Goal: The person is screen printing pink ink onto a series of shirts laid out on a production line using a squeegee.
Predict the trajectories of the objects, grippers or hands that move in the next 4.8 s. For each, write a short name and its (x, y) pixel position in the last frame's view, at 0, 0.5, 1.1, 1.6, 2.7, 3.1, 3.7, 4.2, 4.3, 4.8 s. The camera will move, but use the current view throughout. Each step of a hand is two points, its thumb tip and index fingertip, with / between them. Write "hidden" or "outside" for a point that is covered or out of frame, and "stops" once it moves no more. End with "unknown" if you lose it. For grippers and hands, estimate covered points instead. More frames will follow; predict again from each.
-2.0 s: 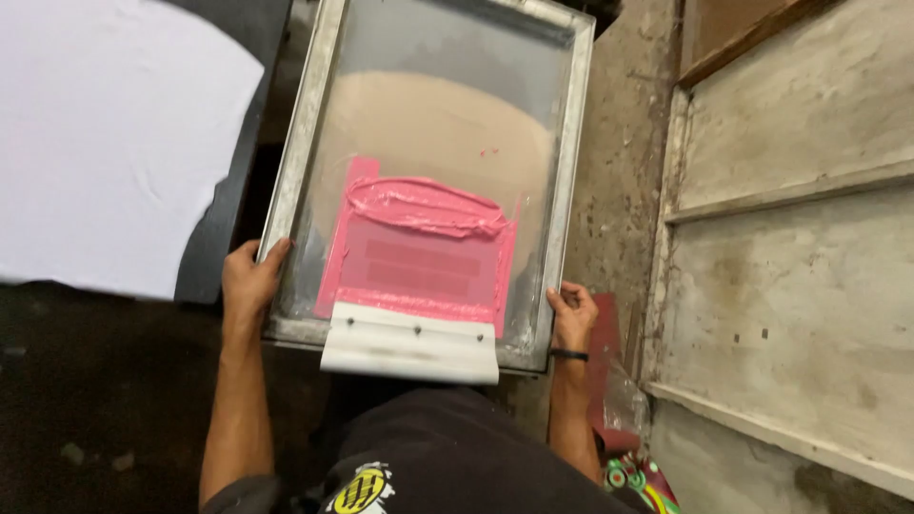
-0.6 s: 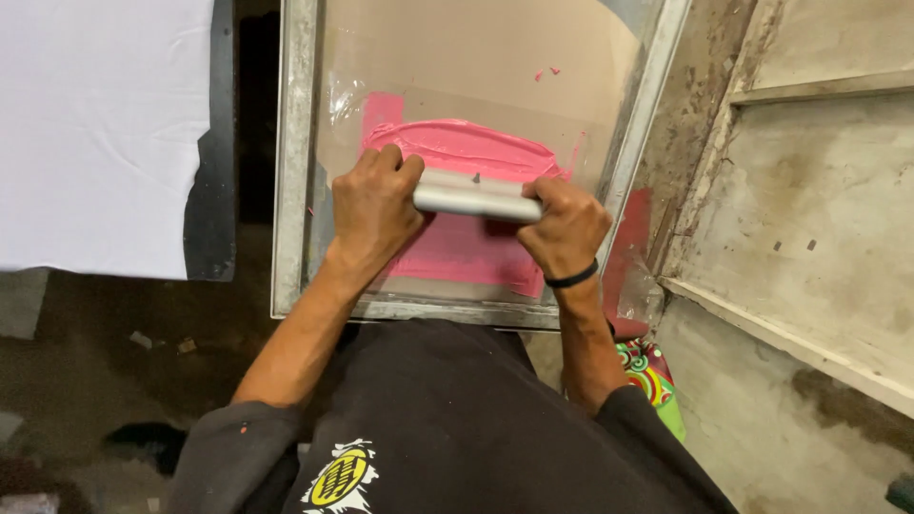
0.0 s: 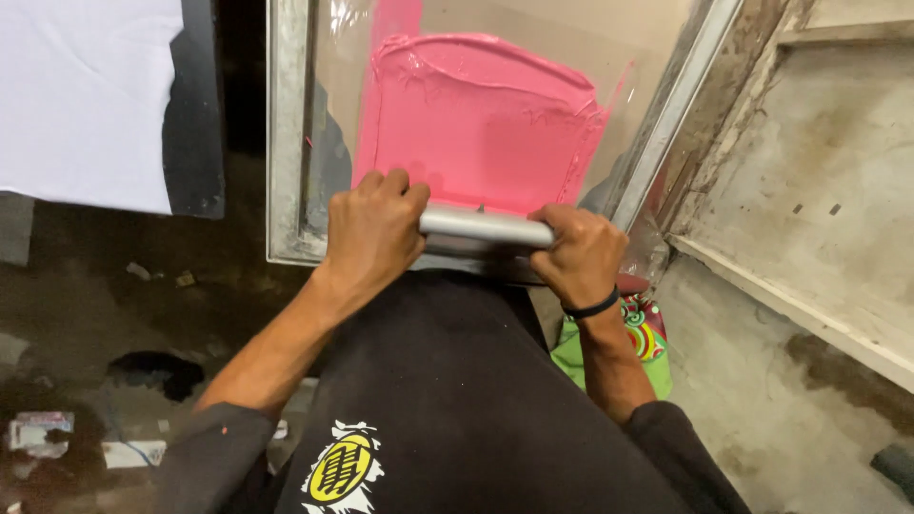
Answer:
aluminum screen printing frame with pink ink: (496, 20) (496, 20) (496, 20) (496, 20) (496, 20) (496, 20) (490, 15) (481, 12) (492, 6) outside
metal squeegee with red blade: (478, 224) (476, 201) (494, 138) (469, 217) (475, 203) (485, 218) (673, 103) (677, 95) (681, 96) (625, 88)
left hand: (399, 214)/(411, 214) (392, 189)/(407, 195) (400, 126)/(413, 118) (387, 209)/(402, 206) (394, 189)/(407, 190) (396, 220)/(407, 217) (286, 87)/(281, 124) (274, 86)/(270, 122) (277, 85)/(269, 119) (258, 59)/(243, 85)
right hand: (551, 249)/(535, 231) (543, 228)/(530, 203) (560, 168)/(556, 149) (532, 240)/(525, 216) (538, 224)/(532, 199) (548, 248)/(534, 229) (624, 157)/(635, 175) (625, 150)/(636, 161) (629, 155)/(637, 165) (592, 140)/(617, 128)

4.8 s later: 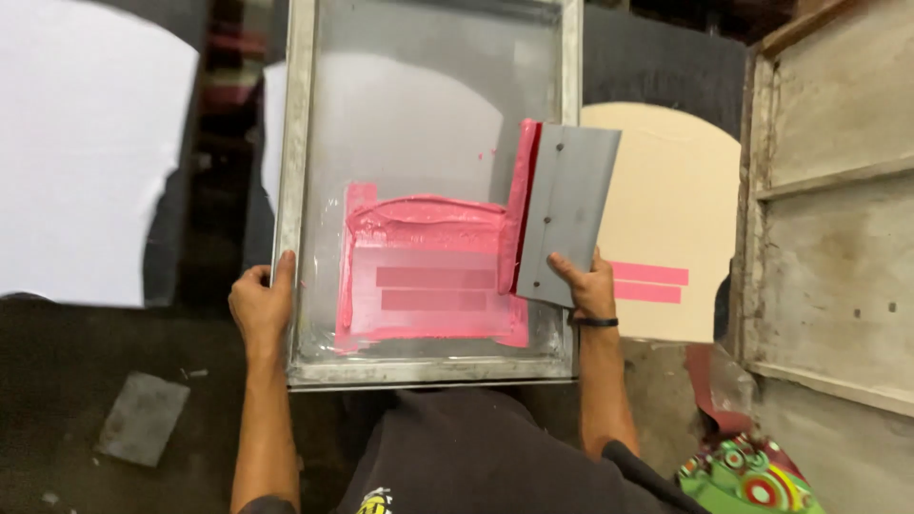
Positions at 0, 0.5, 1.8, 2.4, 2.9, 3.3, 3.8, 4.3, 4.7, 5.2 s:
metal squeegee with red blade: (560, 214) (553, 203) (431, 286) (437, 243) (435, 320) (438, 238) (437, 302) (443, 293) (553, 215) (553, 217)
left hand: (289, 254)/(279, 277) (285, 241)/(275, 258) (367, 290)/(373, 285) (373, 251)/(377, 240) (372, 328)/(378, 321) (374, 245)/(377, 234) (371, 309)/(378, 298) (403, 314)/(391, 258) (280, 256)/(285, 268) (273, 244)/(279, 257)
right hand: (543, 252)/(562, 240) (536, 231)/(550, 223) (491, 296)/(479, 283) (499, 258)/(485, 244) (499, 334)/(486, 317) (501, 250)/(489, 237) (500, 316)/(490, 300) (493, 315)/(497, 301) (543, 256)/(555, 257) (538, 257)/(545, 261)

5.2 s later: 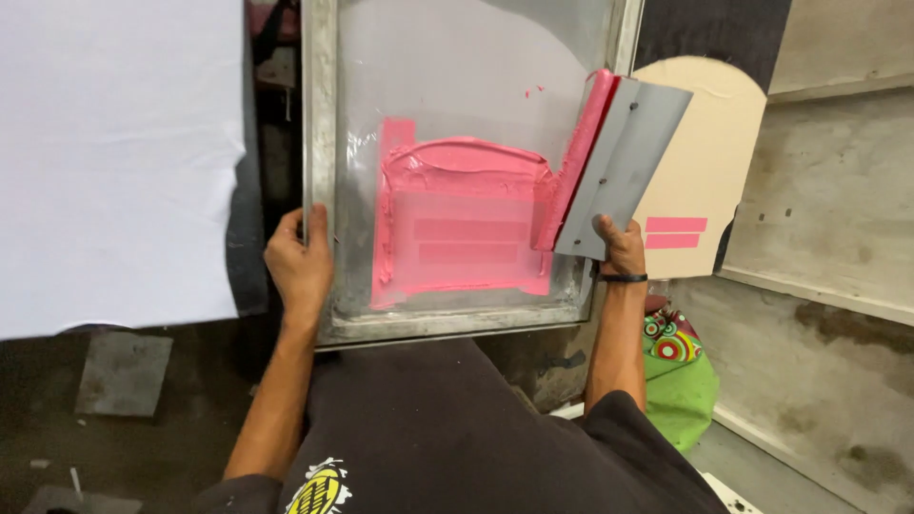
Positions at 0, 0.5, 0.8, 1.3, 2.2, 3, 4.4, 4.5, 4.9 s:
aluminum screen printing frame with pink ink: (466, 123) (462, 93) (461, 97) (462, 104) (462, 104) (462, 104) (451, 108) (455, 110) (463, 120)
metal squeegee with red blade: (614, 168) (578, 147) (575, 148) (524, 182) (487, 220) (487, 214) (581, 151) (583, 155) (564, 168)
left hand: (314, 204)/(314, 215) (282, 192)/(286, 216) (295, 195)/(287, 201) (386, 197)/(295, 151) (422, 231)/(432, 223) (424, 221)/(432, 214) (313, 190)/(299, 199) (309, 193)/(299, 198) (299, 211)/(282, 213)
right hand: (596, 210)/(600, 213) (588, 212)/(586, 191) (581, 202)/(606, 163) (558, 224)/(565, 201) (540, 229)/(534, 215) (542, 229)/(538, 212) (569, 198)/(583, 193) (567, 204)/(581, 199) (558, 215)/(584, 182)

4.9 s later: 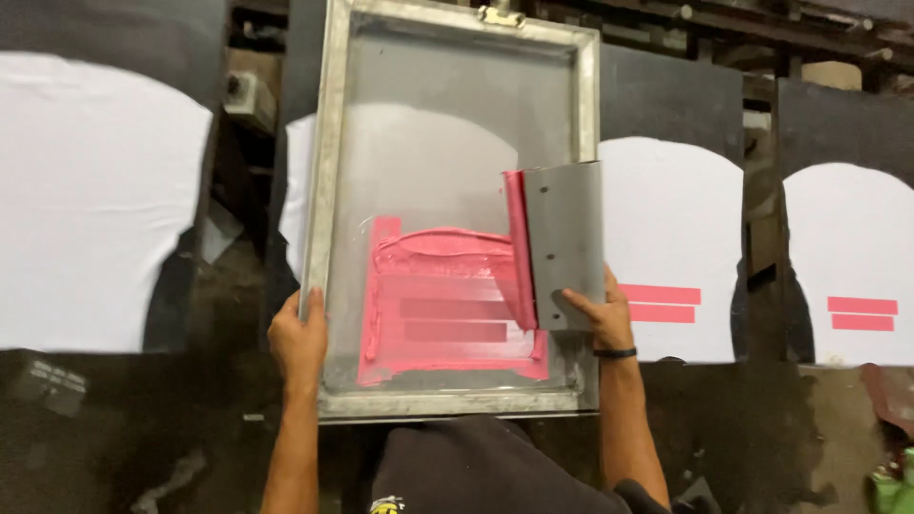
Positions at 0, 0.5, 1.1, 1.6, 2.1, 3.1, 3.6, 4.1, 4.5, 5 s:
aluminum screen printing frame with pink ink: (457, 210) (448, 186) (437, 186) (437, 186) (437, 186) (437, 186) (437, 186) (437, 191) (429, 192) (416, 156)
metal squeegee with red blade: (558, 247) (555, 213) (464, 276) (466, 294) (463, 338) (462, 330) (488, 240) (577, 217) (560, 245) (509, 194)
left hand: (316, 289)/(307, 293) (322, 267)/(315, 260) (399, 274)/(404, 276) (402, 300)/(409, 292) (399, 348)/(405, 341) (403, 338)/(407, 333) (441, 262)/(391, 185) (319, 267)/(315, 277) (273, 258)/(274, 275) (246, 215)/(246, 216)
right hand: (554, 291)/(583, 260) (559, 252)/(574, 231) (523, 285)/(523, 280) (531, 305)/(517, 292) (529, 350)/(515, 334) (523, 339)/(516, 325) (529, 282)/(558, 275) (554, 262)/(563, 261) (538, 293)/(561, 275) (501, 243)/(519, 229)

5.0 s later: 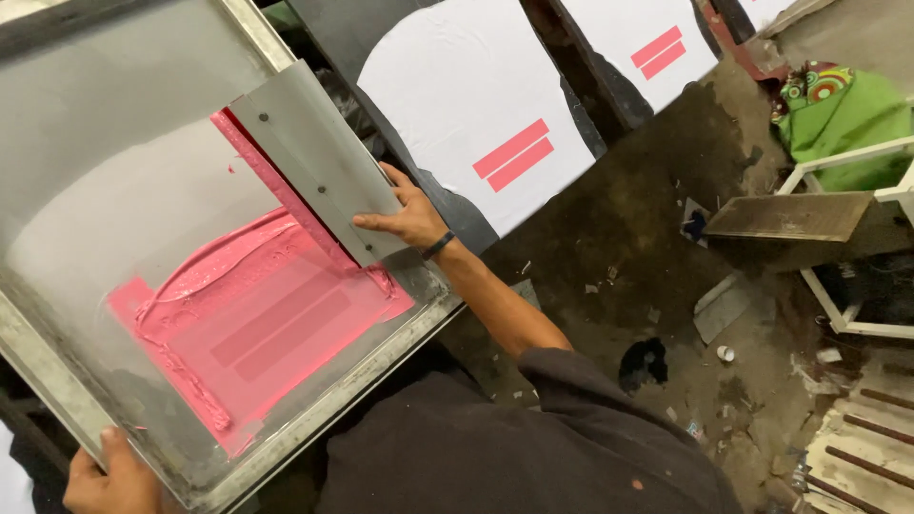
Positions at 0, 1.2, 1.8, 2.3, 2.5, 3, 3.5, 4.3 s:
aluminum screen printing frame with pink ink: (193, 221) (126, 282) (92, 292) stops
metal squeegee with red blade: (317, 168) (291, 163) (243, 242) (294, 375) (303, 393) (233, 349) (284, 388) (281, 368)
left hand: (109, 434)/(114, 431) (120, 484)/(119, 478) (88, 458)/outside (246, 429)/(250, 417) (261, 466)/(262, 448) (173, 421)/(174, 412) (224, 459)/(232, 448) (227, 436)/(225, 428)
right hand: (356, 221)/(364, 186) (325, 208)/(331, 173) (329, 260)/(332, 238) (350, 328)/(344, 334) (367, 339)/(349, 345) (312, 295)/(282, 296) (359, 333)/(332, 333) (357, 314)/(330, 311)

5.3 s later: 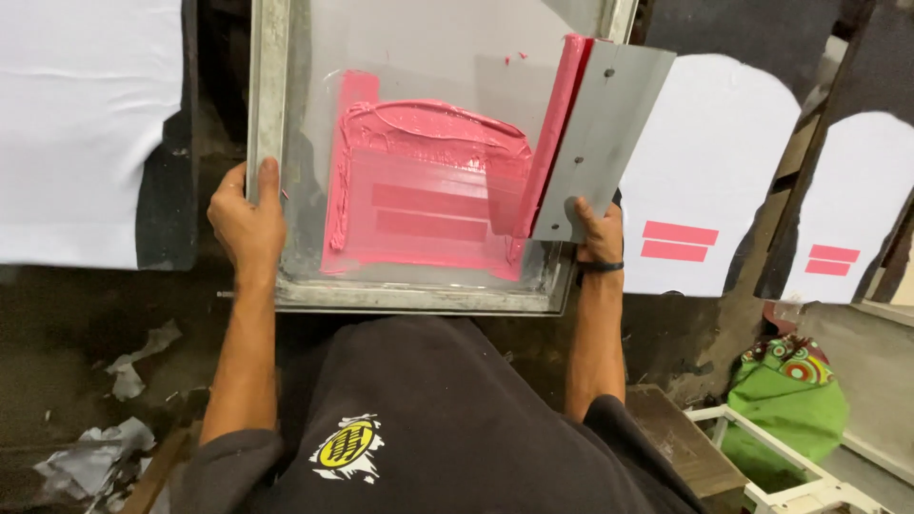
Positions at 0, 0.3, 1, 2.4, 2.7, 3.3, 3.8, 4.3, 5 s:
aluminum screen printing frame with pink ink: (438, 83) (411, 62) (403, 36) (390, 44) stops
metal squeegee with red blade: (597, 140) (576, 136) (547, 97) (401, 160) (401, 155) (401, 162) (393, 244) (398, 196) (406, 174)
left hand: (274, 161)/(263, 168) (235, 151)/(219, 150) (212, 130)/(216, 130) (314, 157)/(332, 153) (318, 152)/(332, 146) (316, 152)/(331, 156) (316, 252)/(330, 246) (315, 192)/(330, 187) (328, 168)/(338, 163)
right hand: (577, 186)/(582, 185) (549, 182)/(556, 196) (542, 144)/(547, 141) (461, 183)/(463, 167) (445, 187)/(451, 148) (460, 178)/(458, 165) (460, 263)/(448, 253) (463, 225)/(456, 202) (461, 202)/(462, 179)

